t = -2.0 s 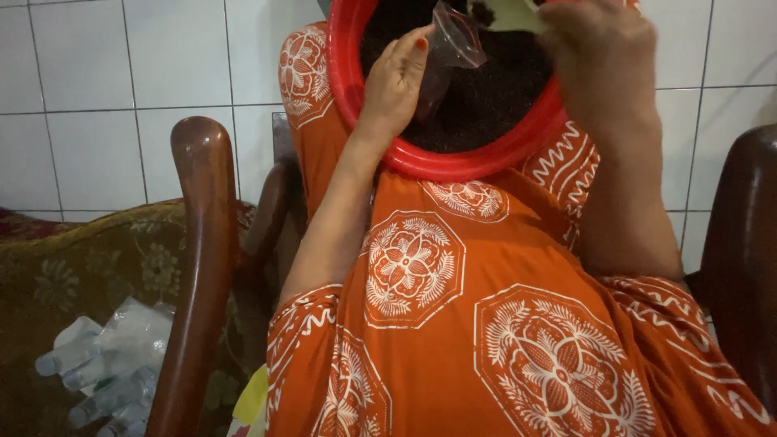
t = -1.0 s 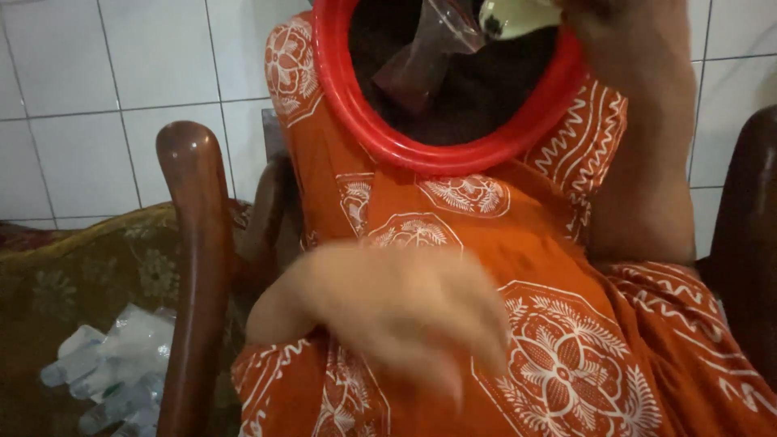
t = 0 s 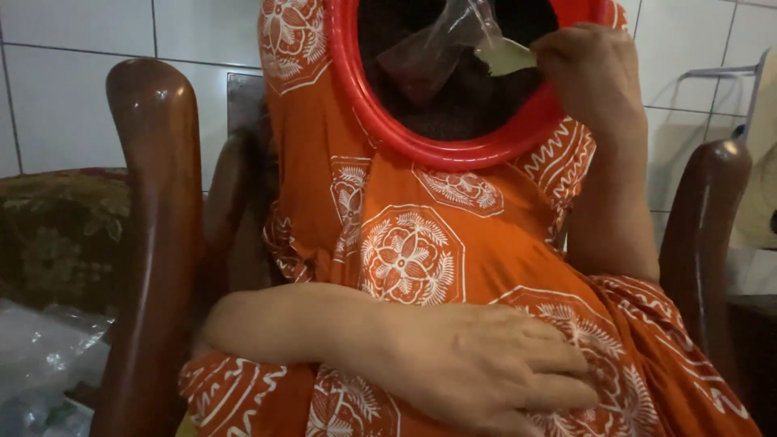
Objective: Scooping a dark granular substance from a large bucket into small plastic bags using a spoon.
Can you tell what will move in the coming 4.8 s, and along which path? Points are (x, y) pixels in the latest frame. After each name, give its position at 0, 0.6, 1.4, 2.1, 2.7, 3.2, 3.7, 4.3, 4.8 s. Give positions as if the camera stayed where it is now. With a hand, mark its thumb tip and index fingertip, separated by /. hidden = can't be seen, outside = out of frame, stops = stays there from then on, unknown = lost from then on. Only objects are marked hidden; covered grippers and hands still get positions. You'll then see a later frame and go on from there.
cream plastic spoon: (515, 57) (522, 5) (511, 58) (508, 57) (506, 56) (548, 17) (525, 20) (512, 53) (517, 39)
small clear zip bag: (437, 51) (437, 51) (437, 51) (437, 51) (438, 35) (438, 37) (433, 34) (421, 34) (436, 40)
left hand: (543, 435)/(580, 399) (530, 433)/(550, 398) outside/(508, 401) outside/(530, 414) (454, 83)/outside (445, 86)/(426, 5) (426, 82)/(429, 12) (423, 76)/(423, 8) (423, 81)/(423, 15)
right hand: (549, 50)/(535, 50) (574, 7)/(593, 30) (543, 56)/(531, 46) unknown

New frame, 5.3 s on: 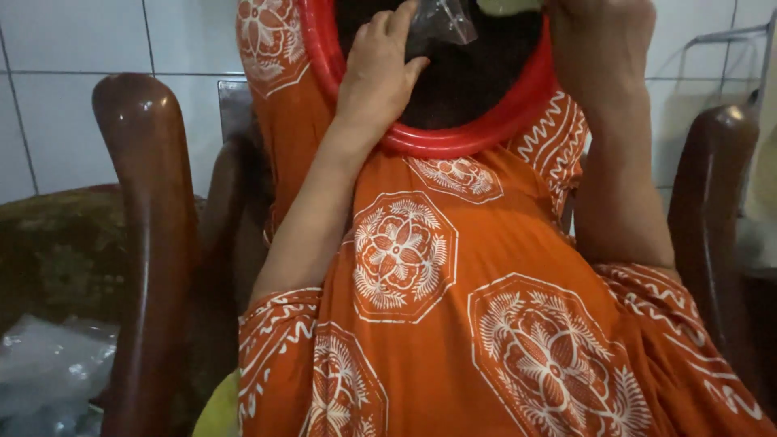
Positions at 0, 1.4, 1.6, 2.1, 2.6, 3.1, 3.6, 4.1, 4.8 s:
cream plastic spoon: (510, 6) (497, 33) (499, 43) outside (505, 17) (508, 31) outside (492, 43) outside
left hand: (424, 62)/(414, 2) (405, 47)/(411, 1) (405, 45)/(411, 1) (405, 47)/outside (390, 36)/outside (385, 28)/outside (385, 32)/outside (386, 29)/(396, 12) (387, 33)/(395, 27)
right hand: outside/(564, 12) (533, 25)/(518, 25) (530, 32)/(517, 37) outside/(589, 15) (536, 16)/(528, 14) (546, 21)/(532, 19) outside/(591, 10) (525, 37)/(512, 34) outside/(582, 16)

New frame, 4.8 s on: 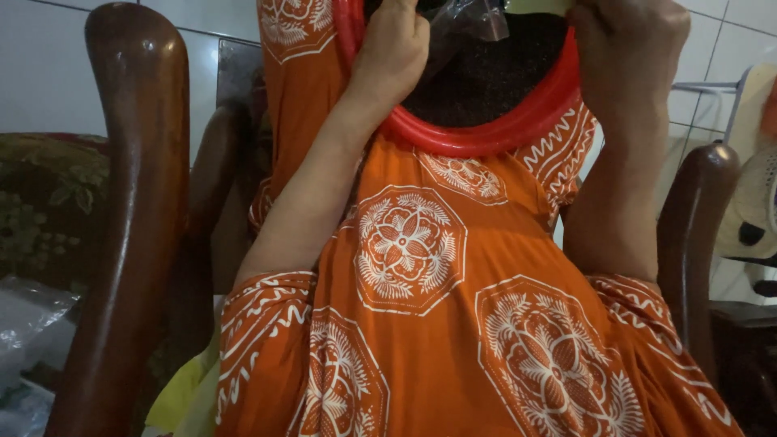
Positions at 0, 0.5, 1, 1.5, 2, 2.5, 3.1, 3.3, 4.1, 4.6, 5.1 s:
cream plastic spoon: (539, 6) (510, 50) (555, 20) (538, 6) (526, 43) (503, 74) stops
small clear zip bag: (461, 30) (461, 30) (462, 29) (458, 28) (460, 45) (456, 56) (460, 16) outside outside outside outside
left hand: (414, 20)/(422, 15) (415, 19)/(417, 22) (415, 17)/(425, 9) (430, 2)/outside (495, 1)/outside (471, 2)/(470, 5) outside (459, 44)/outside (459, 13)/outside (450, 19)/outside outside
right hand: (588, 9)/(606, 36) (543, 44)/(534, 43) (601, 22)/(582, 18) (571, 27)/(570, 40) (555, 57)/(551, 66) (496, 47)/(502, 48) outside outside outside outside (512, 46)/(539, 74)

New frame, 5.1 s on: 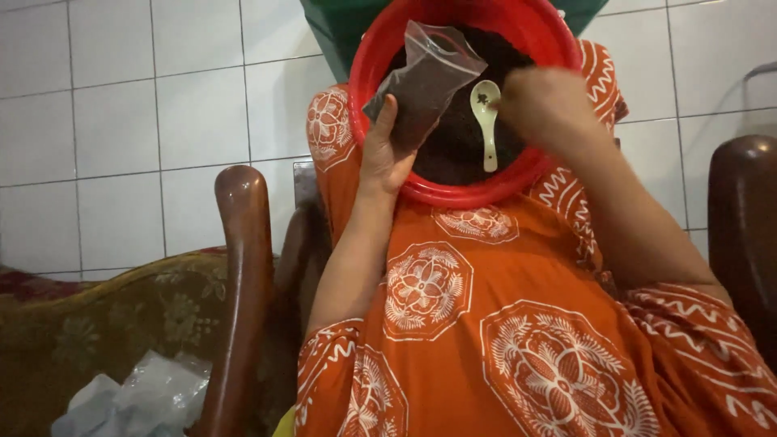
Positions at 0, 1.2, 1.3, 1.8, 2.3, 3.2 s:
cream plastic spoon: (487, 123) (497, 97) (497, 98) (535, 34) (513, 45) (509, 30)
right hand: (487, 107)/(520, 120) (523, 92)/(523, 95) (533, 101)/(517, 100) (595, 51)/(584, 47) (559, 55)/(556, 53) (571, 28)/(557, 34)

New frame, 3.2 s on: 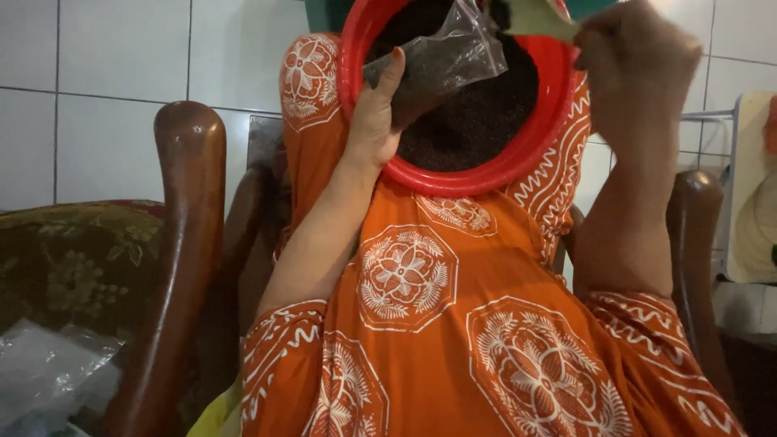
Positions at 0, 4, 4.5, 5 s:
cream plastic spoon: (541, 19) (482, 89) stops
left hand: (399, 61)/(406, 50) (408, 70)/(435, 67) (405, 67)/(432, 63) (424, 69)/(413, 48)

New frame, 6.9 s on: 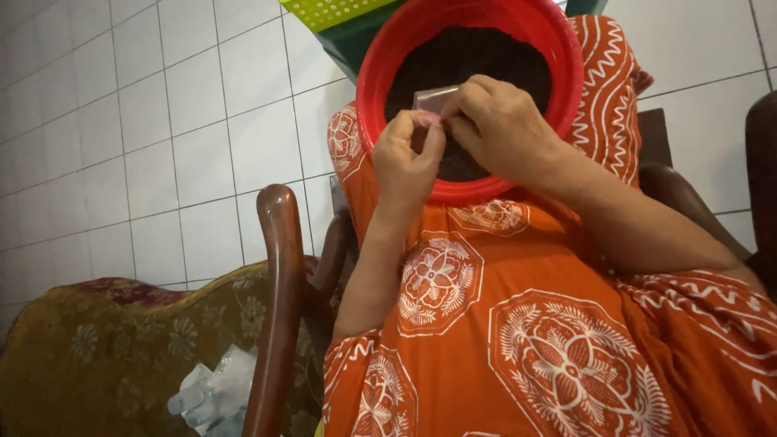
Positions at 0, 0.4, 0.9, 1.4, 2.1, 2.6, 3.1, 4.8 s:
small clear zip bag: (438, 109) (444, 118) (445, 108) (458, 132) (430, 121) (417, 110) (235, 20) hidden
left hand: (436, 125)/(435, 130) (447, 127)/(448, 135) (447, 133)/(445, 147) (457, 137)/(463, 144) (449, 136)/(449, 148) (411, 94)/(405, 88) (221, 4)/(216, 15) outside
right hand: (452, 115)/(456, 113) (456, 116)/(458, 116) (463, 116)/(466, 118) (462, 132)/(467, 129) (464, 121)/(479, 128) (426, 62)/(418, 74) outside unknown

